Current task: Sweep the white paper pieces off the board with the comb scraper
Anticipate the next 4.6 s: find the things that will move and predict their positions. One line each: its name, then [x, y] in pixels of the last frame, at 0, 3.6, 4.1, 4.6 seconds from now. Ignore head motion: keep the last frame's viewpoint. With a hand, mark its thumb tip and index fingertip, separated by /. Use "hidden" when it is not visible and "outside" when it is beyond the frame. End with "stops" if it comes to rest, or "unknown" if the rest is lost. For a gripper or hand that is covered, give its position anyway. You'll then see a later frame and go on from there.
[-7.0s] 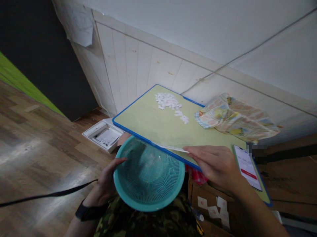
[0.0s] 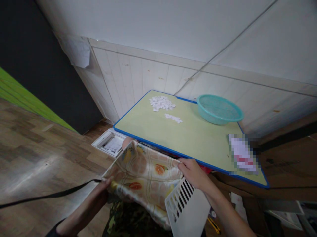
white slotted comb scraper: [187, 207] [187, 131] [185, 146] [187, 138]
fruit-patterned fabric box: [144, 181] [148, 168] stops
small cluster of white paper pieces: [173, 118] [166, 123] [168, 120] [168, 120]
left hand: [115, 178]/[124, 173] [127, 160]/[130, 159] [128, 163]/[134, 161] [126, 162]/[130, 161]
right hand: [179, 162]/[178, 172] [193, 134]/[192, 134] [190, 150]/[188, 149] [191, 142]/[190, 141]

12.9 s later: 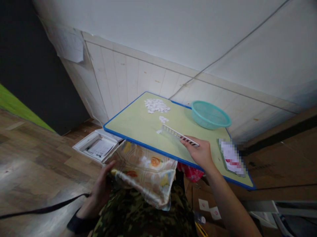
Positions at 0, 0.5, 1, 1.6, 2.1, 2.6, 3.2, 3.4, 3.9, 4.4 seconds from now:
white slotted comb scraper: [179, 136] [174, 150] [182, 132] [181, 119] [182, 124] [182, 123] [181, 125] [181, 126] [176, 130] [184, 130]
small cluster of white paper pieces: [162, 122] [163, 120] [163, 120] [163, 120] [164, 125] [164, 124] [162, 125] [161, 126] [156, 137] [156, 137]
right hand: [183, 142]/[181, 138] [179, 153]/[174, 149] [187, 137]/[185, 134] [185, 121]/[184, 120] [187, 126]/[186, 125] [187, 124]/[186, 124] [186, 126]/[185, 125] [186, 127]/[184, 125] [183, 133]/[181, 130] [190, 130]/[188, 126]

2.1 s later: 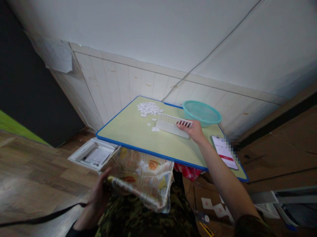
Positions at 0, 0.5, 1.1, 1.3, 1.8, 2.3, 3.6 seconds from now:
white slotted comb scraper: [173, 125] [173, 124] [172, 125] [172, 127] [167, 131] [175, 131] [174, 130]
small cluster of white paper pieces: [155, 127] [155, 126] [154, 128] [153, 128] [150, 139] stops
right hand: [177, 127]/[177, 125] [178, 124]/[178, 124] [177, 126]/[177, 125] [177, 127]/[176, 126] [174, 133]/[172, 131] [180, 130]/[179, 126] [180, 129]/[179, 126]

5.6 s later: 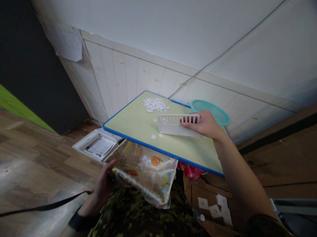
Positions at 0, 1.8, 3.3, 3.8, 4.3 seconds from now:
white slotted comb scraper: [179, 124] [172, 125] [195, 154] [190, 159] [190, 157]
left hand: [117, 163]/[119, 163] [118, 163]/[120, 162] [121, 163]/[124, 163] stops
right hand: [181, 125]/[185, 126] [177, 126]/[177, 124] [199, 157]/[194, 153] [195, 164]/[189, 158] [196, 163]/[190, 158]

